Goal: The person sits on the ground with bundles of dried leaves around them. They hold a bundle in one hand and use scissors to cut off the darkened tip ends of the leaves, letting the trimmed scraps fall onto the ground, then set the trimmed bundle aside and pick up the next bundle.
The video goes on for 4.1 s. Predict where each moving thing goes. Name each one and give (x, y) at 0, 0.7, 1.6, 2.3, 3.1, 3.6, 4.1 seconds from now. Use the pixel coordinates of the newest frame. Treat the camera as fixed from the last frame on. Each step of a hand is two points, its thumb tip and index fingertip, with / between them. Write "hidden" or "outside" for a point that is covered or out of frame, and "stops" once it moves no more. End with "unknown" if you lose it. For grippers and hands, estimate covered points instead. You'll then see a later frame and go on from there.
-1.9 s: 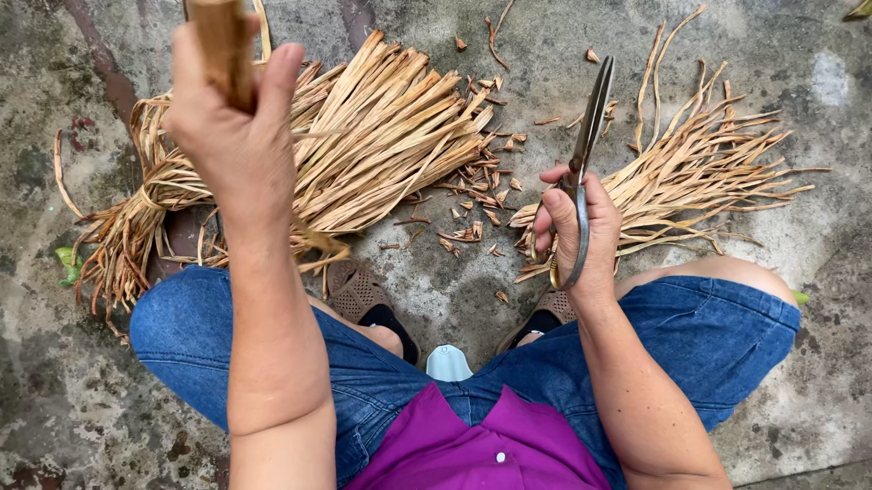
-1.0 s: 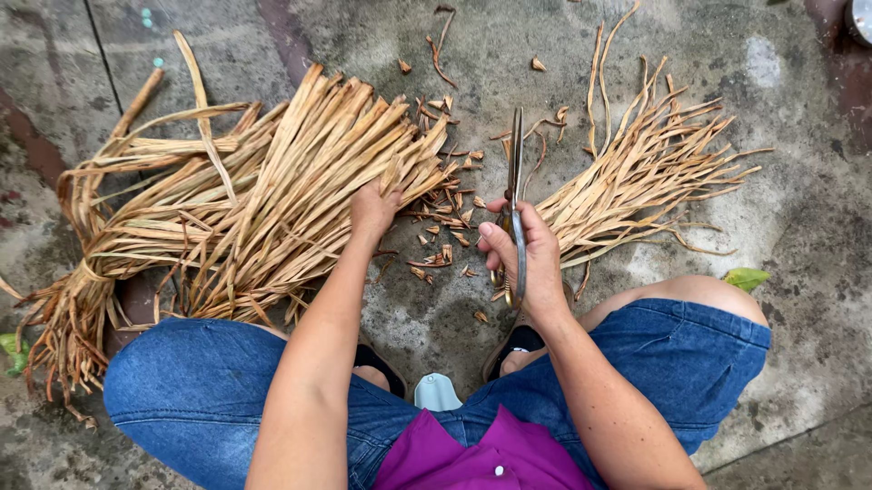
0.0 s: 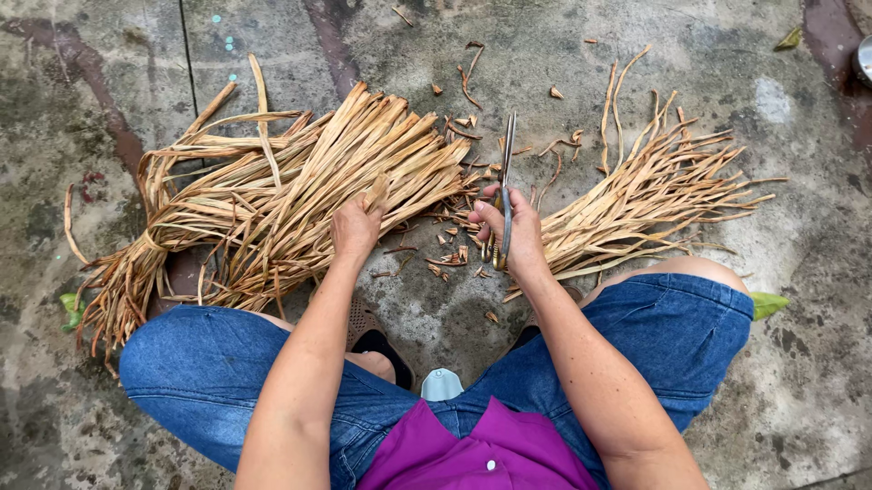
large metal scissors: (504, 195) (480, 206) (431, 256) (463, 243) (515, 192) (542, 176) (550, 175)
handful of dried leaf stalks: (362, 218) (417, 279) (335, 222) (357, 231) (317, 185) (403, 219) (407, 200)
left hand: (388, 200)/(376, 202) (446, 296)/(452, 283) (362, 199)/(370, 189) (383, 230)/(384, 233) (342, 172)/(336, 191) (425, 212)/(421, 208) (429, 194)/(419, 190)
right hand: (478, 205)/(484, 194) (447, 231)/(461, 207) (415, 284)/(419, 242) (453, 272)/(453, 244) (495, 203)/(493, 200) (524, 183)/(519, 181) (530, 181)/(526, 180)

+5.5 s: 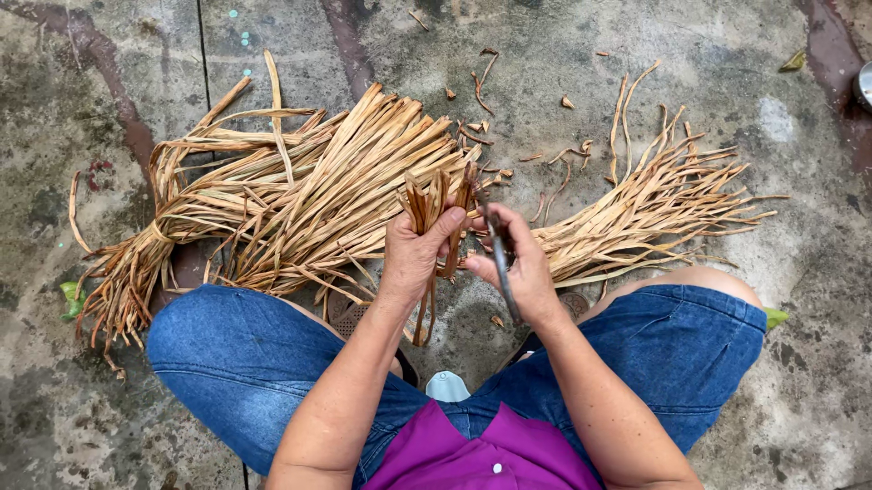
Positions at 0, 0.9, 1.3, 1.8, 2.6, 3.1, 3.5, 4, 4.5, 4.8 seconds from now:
large metal scissors: (496, 245) (483, 234) (520, 221) (580, 187) (612, 176) (581, 193) (578, 200) (592, 206) (549, 211) (499, 232)
handful of dried leaf stalks: (429, 225) (430, 226) (401, 211) (428, 204) (473, 195) (473, 227) (469, 234) (479, 232) (460, 223) (449, 219)
left hand: (458, 213)/(458, 204) (461, 216)/(459, 208) (420, 190)/(434, 196) (440, 198)/(442, 198) (499, 193)/(493, 190) (502, 231)/(504, 209) (497, 233)/(503, 221) (507, 240)/(505, 221) (491, 222)/(487, 214) (477, 212)/(476, 205)
right hand: (466, 261)/(488, 206) (458, 261)/(470, 229) (497, 229)/(499, 220) (572, 191)/(560, 190) (568, 188)/(594, 171) (529, 217)/(556, 183) (527, 227)/(554, 189) (537, 230)/(562, 193) (514, 231)/(531, 195) (472, 255)/(495, 208)

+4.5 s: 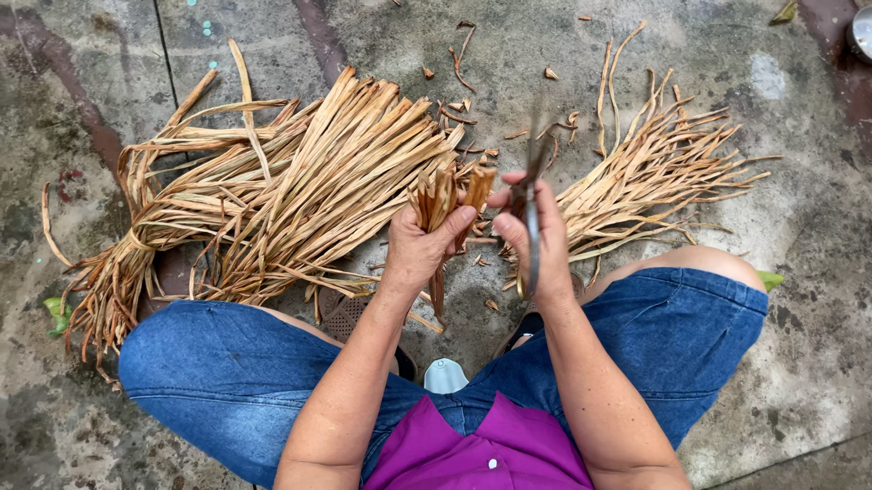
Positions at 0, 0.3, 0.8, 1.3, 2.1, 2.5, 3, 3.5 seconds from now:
large metal scissors: (529, 197) (478, 222) (476, 217) (528, 189) (552, 163) (559, 158) (604, 153) (570, 184)
handful of dried leaf stalks: (437, 215) (424, 212) (426, 214) (334, 207) (415, 185) (415, 199) (440, 188) (453, 234)
left hand: (469, 212)/(465, 203) (454, 203)/(452, 195) (454, 203)/(452, 199) (346, 180)/(355, 181) (435, 183)/(432, 169) (425, 194)/(424, 177) (470, 187)/(470, 180) (489, 232)/(486, 217)
right hand: (493, 221)/(509, 181) (451, 248)/(473, 197) (451, 245)/(467, 211) (507, 199)/(504, 194) (526, 176)/(531, 161) (532, 170)/(536, 161) (555, 164)/(580, 146) (515, 212)/(543, 178)

